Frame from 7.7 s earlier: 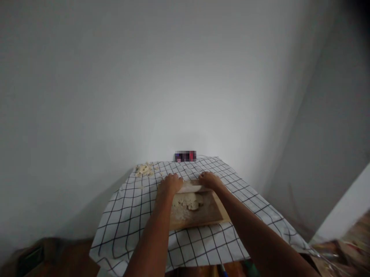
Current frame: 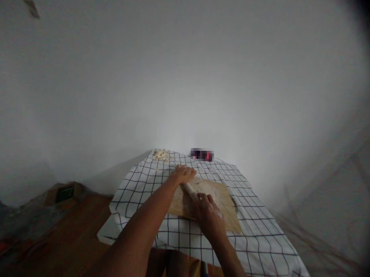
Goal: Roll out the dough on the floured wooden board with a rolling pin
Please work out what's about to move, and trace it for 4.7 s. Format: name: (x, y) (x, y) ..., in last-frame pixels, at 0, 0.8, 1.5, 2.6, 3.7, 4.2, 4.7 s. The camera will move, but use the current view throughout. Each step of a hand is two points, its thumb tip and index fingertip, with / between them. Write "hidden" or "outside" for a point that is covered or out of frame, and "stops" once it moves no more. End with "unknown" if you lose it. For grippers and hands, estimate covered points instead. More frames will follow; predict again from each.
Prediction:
pale wooden rolling pin: (190, 191) (191, 200) (201, 192) (200, 194) (198, 187) (199, 192) (198, 188)
right hand: (196, 203)/(194, 198) (205, 209)/(204, 206) (214, 179)/(211, 182) (215, 187)/(213, 185) (210, 178)/(209, 177) (215, 186)/(213, 187) (211, 174)/(211, 178)

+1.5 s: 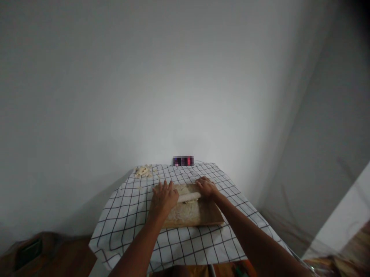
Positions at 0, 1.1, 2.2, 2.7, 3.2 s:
left hand: (173, 190)/(171, 182) (175, 197)/(175, 189) (172, 183)/(171, 183) unknown
right hand: (197, 181)/(195, 185) (198, 189)/(197, 187) (193, 182)/(193, 181) (198, 188)/(197, 189) (193, 178)/(195, 181)

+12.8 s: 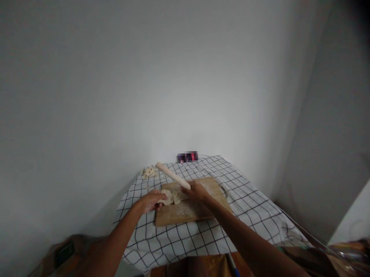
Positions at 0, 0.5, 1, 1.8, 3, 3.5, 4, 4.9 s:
pale wooden rolling pin: (177, 178) (184, 179) (212, 163) (206, 165) stops
flattened sheet of dough: (174, 197) (181, 194) (183, 195) stops
left hand: (171, 198)/(166, 200) (182, 191)/(178, 192) unknown
right hand: (182, 189)/(184, 193) (191, 191)/(195, 195) (204, 171)/(208, 180) (203, 176)/(207, 184) (203, 175)/(207, 183) (203, 175)/(207, 183) (204, 176)/(207, 184) (202, 177)/(210, 184)

